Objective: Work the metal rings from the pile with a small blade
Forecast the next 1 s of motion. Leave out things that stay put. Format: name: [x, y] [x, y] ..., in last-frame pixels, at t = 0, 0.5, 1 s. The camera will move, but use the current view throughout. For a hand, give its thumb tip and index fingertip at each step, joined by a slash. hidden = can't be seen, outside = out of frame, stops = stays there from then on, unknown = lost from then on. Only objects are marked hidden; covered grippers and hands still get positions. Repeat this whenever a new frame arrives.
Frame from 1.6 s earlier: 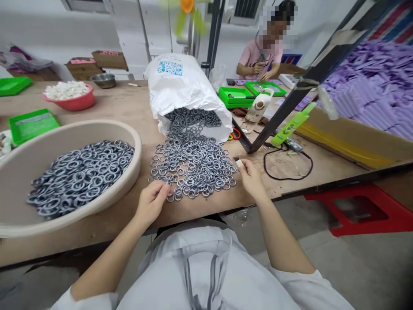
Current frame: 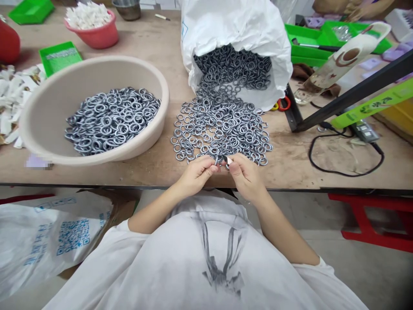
small white-handled blade: [228, 161] [223, 155] [218, 151]
grey metal ring: [218, 161] [218, 163] [199, 160]
left hand: [219, 167]/[215, 176] [218, 169]/[207, 179] [201, 160]/[199, 172]
right hand: [227, 161]/[220, 166] [219, 167]/[229, 179] [212, 153]/[217, 152]

